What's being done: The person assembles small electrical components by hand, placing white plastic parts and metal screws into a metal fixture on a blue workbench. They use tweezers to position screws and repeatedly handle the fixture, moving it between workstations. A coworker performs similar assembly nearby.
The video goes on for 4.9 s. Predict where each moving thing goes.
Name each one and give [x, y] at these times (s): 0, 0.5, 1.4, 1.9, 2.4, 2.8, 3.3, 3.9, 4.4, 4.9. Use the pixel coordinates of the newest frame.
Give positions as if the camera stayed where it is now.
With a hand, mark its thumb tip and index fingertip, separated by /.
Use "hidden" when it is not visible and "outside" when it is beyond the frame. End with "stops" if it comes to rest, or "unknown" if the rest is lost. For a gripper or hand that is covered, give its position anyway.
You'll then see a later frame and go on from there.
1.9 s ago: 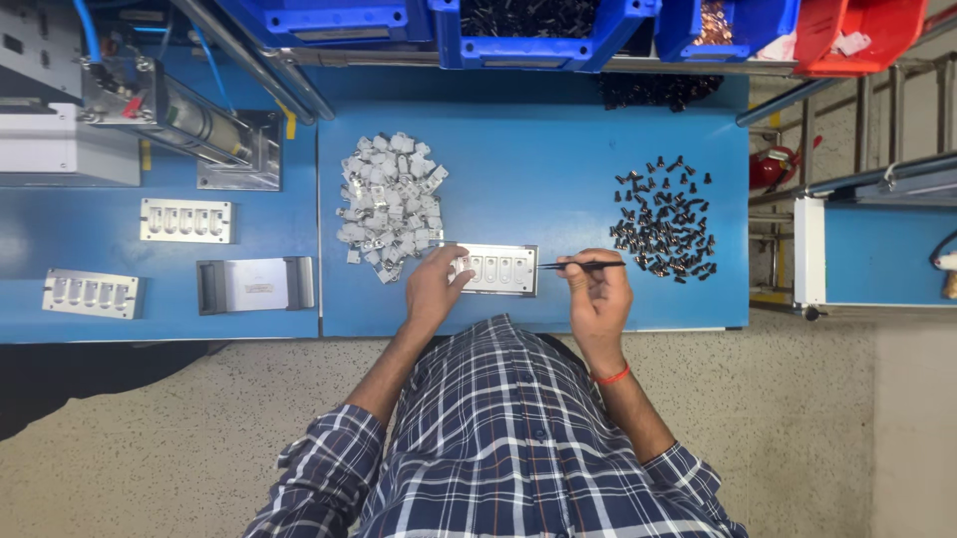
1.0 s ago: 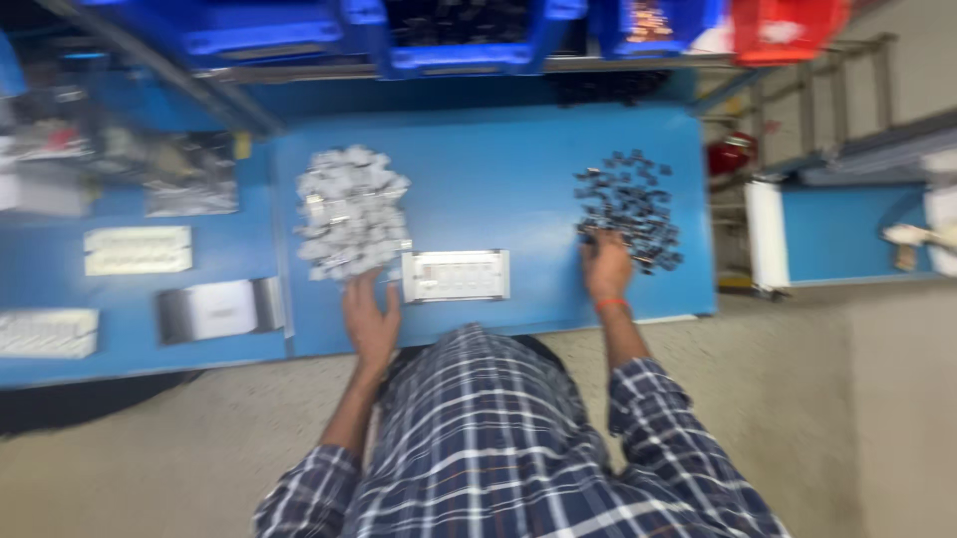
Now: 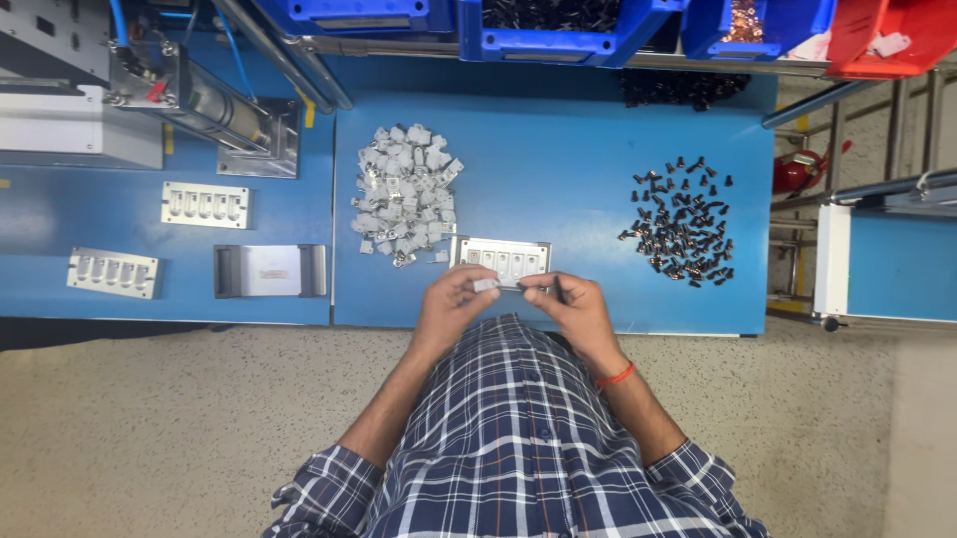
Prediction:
black tweezers: [556, 287] [558, 285] [560, 285] [565, 286] [633, 288] [628, 254] [621, 244] [576, 278] [561, 280] [542, 287]
white plastic part: [484, 284] [507, 287] [504, 285] [491, 267] [488, 265] stops
white plastic part: hidden hidden hidden hidden hidden hidden hidden [399, 260] [413, 249] [463, 277]
small black screw piece: hidden hidden hidden hidden hidden hidden [604, 236] [537, 269] [520, 272] [495, 281]
left hand: [496, 292]/[496, 278] [514, 300]/[515, 278] [516, 297]/[521, 275] [503, 272]/[504, 255] [485, 273]/[479, 253] [482, 264]/[465, 230] [416, 259]/[397, 243] [406, 262]/[389, 250] [428, 257]/[403, 231] [477, 285]/[468, 268]
right hand: [529, 295]/[524, 282] [525, 291]/[523, 285] [559, 286]/[566, 283] [551, 280]/[554, 280] [634, 273]/[637, 268] [619, 254]/[625, 240] [603, 235]/[607, 224] [543, 276]/[541, 264] [526, 282]/[524, 270] [504, 293]/[502, 280]

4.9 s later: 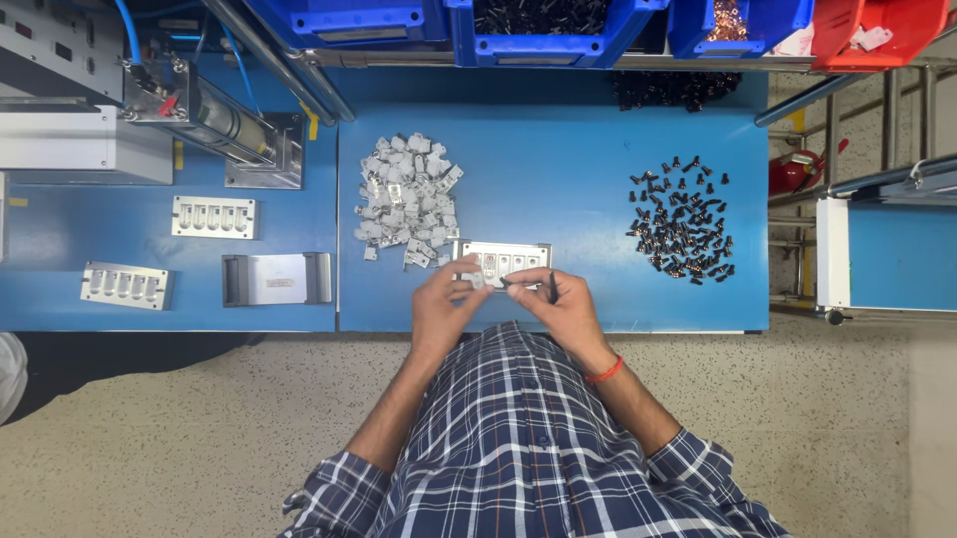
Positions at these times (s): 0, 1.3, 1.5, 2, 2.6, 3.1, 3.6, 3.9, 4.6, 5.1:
black tweezers: [552, 287] [553, 293] [551, 297] [551, 304] [634, 287] [648, 276] [638, 270] [632, 267] [534, 292] [521, 285]
white plastic part: [474, 279] [504, 295] [505, 295] [507, 299] [495, 269] stops
white plastic part: hidden hidden hidden hidden hidden hidden hidden [409, 268] [466, 282] [473, 284]
small black screw piece: hidden hidden hidden hidden hidden hidden hidden [610, 258] [494, 285] hidden
left hand: [487, 288]/[478, 271] [516, 311]/[515, 285] [516, 312]/[515, 285] [518, 315]/[517, 289] [501, 277]/[500, 258] [497, 283]/[484, 249] [438, 258]/[405, 239] [433, 267]/[411, 240] [468, 295]/[471, 268] [475, 295]/[482, 271]
right hand: [514, 294]/[511, 282] [564, 294]/[566, 283] [557, 297]/[558, 286] [544, 304]/[543, 295] [649, 291]/[654, 281] [641, 273]/[648, 259] [642, 244]/[642, 235] [612, 261]/[613, 252] [503, 297]/[500, 284] [486, 289]/[495, 281]

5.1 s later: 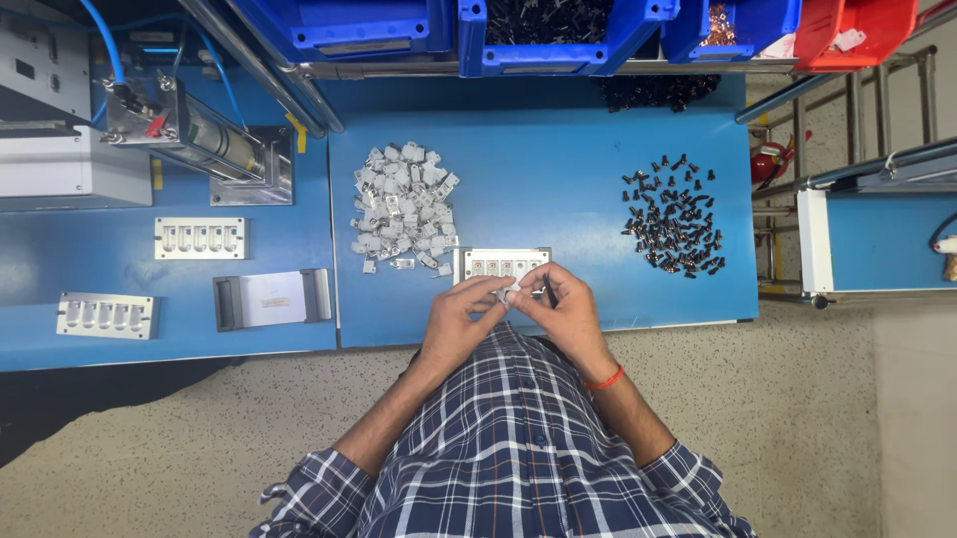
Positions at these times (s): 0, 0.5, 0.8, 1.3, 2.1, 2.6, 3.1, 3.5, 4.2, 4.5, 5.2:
black tweezers: [550, 291] [559, 293] [529, 298] [515, 311] [533, 308] [600, 334] [641, 342] [701, 316] hidden hidden hidden
white plastic part: [504, 294] [489, 290] [487, 286] [483, 289] [491, 298] [530, 307] [566, 311] [528, 276] stops
left hand: [507, 305]/[512, 281] [494, 303]/[497, 275] [474, 304]/[496, 274] [480, 302]/[490, 274] [494, 313]/[499, 288] [538, 322]/[541, 296] [575, 324]/[579, 301] [541, 282]/[539, 263] [480, 289]/[465, 273] [456, 282]/[440, 271] [461, 282]/[452, 272]
right hand: [516, 297]/[523, 289] [530, 285]/[532, 267] [493, 299]/[498, 283] [486, 296]/[491, 271] [534, 307]/[535, 308] [588, 321]/[584, 326] [628, 327]/[625, 332] [699, 316]/[709, 314] [677, 278]/[686, 264] [672, 264]/[683, 253] [633, 272]/[636, 261]

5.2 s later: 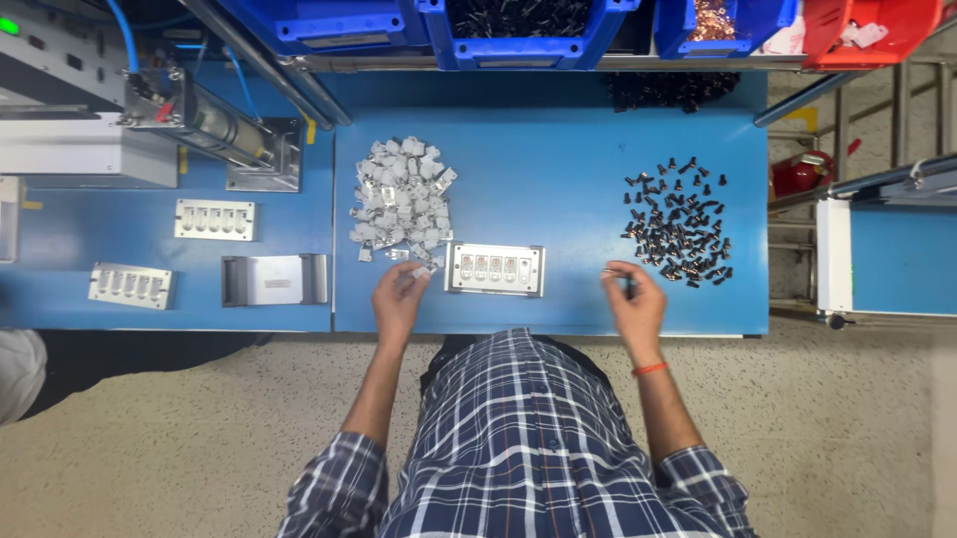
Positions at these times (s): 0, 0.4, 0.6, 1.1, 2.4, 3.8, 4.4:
black tweezers: hidden [552, 307] [553, 308] [550, 299] [590, 284] [677, 274] [531, 266]
five-slot metal fixture plate: [495, 269] [495, 269] [495, 269] [495, 269] [495, 269] [514, 257] [270, 265]
white plastic part: [467, 266] hidden hidden hidden hidden [485, 254] [237, 266]
white plastic part: [481, 267] hidden hidden hidden hidden [500, 256] [250, 267]
white plastic part: [495, 267] hidden hidden hidden hidden [515, 258] [265, 266]
white plastic part: [510, 269] hidden hidden hidden hidden [531, 259] [276, 267]
white plastic part: [419, 272] [502, 289] [507, 286] [507, 285] [510, 270] [545, 260] [292, 268]
small black screw piece: [607, 273] [512, 293] [512, 293] [511, 284] hidden hidden hidden
left hand: [427, 274]/[421, 263] [500, 300]/[498, 270] [504, 296]/[510, 275] [508, 298]/[516, 273] [519, 283]/[520, 263] [508, 249]/[507, 242] [235, 260]/[245, 258]
right hand: [605, 276]/[608, 264] [519, 301]/[519, 286] [517, 298]/[518, 283] [515, 291]/[515, 275] [591, 287]/[598, 285] [679, 271]/[687, 265] [532, 256]/[543, 253]

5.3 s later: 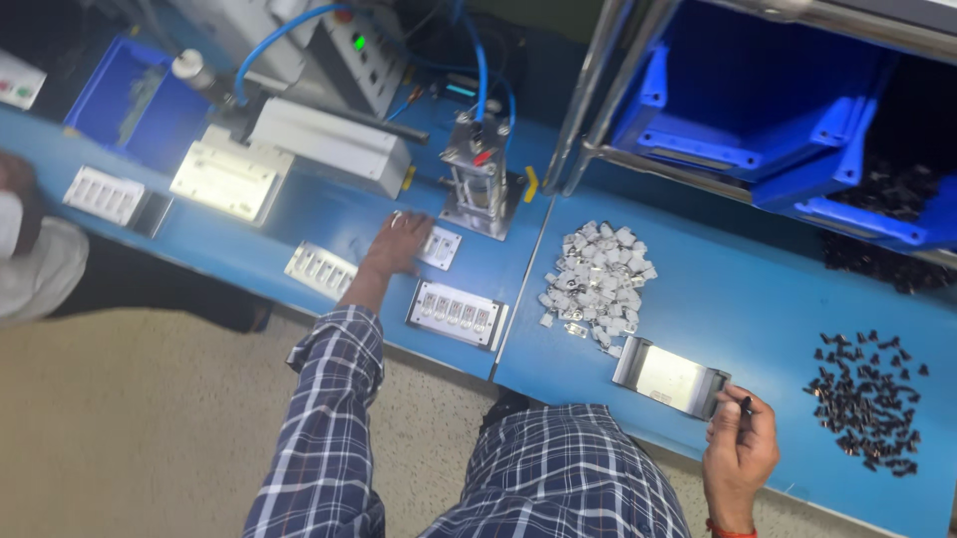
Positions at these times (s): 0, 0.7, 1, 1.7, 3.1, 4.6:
black tweezers: [746, 409] [786, 469] [821, 486] hidden [826, 480] [885, 487]
five-slot metal fixture plate: [426, 242] [536, 306] [660, 382] [674, 387] stops
white plastic part: hidden hidden hidden hidden [628, 370] [771, 447]
left hand: [417, 272]/[434, 211] [523, 328]/[548, 284] [653, 410]/[677, 364] [733, 419]/[738, 382] [631, 373]/[631, 360] [773, 464]/[778, 440]
right hand: [731, 404]/[733, 391] [780, 456]/[784, 440] [816, 478]/[829, 459] [890, 486]/[918, 488] [798, 469]/[803, 457] [875, 487]/[863, 463]

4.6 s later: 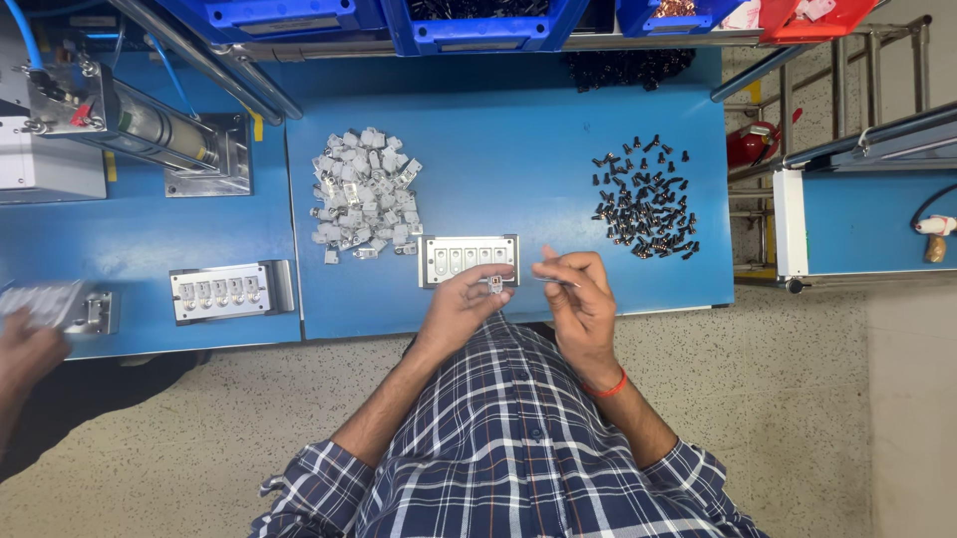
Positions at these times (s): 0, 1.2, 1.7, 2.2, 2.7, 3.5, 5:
black tweezers: [556, 279] [551, 298] [556, 284] [631, 284] [644, 262] [588, 270] [539, 275]
white plastic part: [495, 284] [498, 283] [479, 271] [458, 262] [438, 254] stops
white plastic part: hidden hidden hidden hidden hidden [412, 258] [496, 276]
small black screw piece: hidden hidden hidden hidden hidden [561, 262] [504, 278]
left hand: [506, 297]/[511, 273] [510, 298]/[513, 273] [489, 286]/[493, 263] [445, 267]/[435, 248] [382, 252]/[365, 232] [406, 252]/[412, 246] [499, 286]/[504, 259]
right hand: [547, 284]/[538, 266] [531, 290]/[525, 286] [538, 282]/[533, 278] [629, 277]/[629, 268] [632, 261]/[650, 250] [563, 271]/[562, 261] [506, 280]/[507, 282]

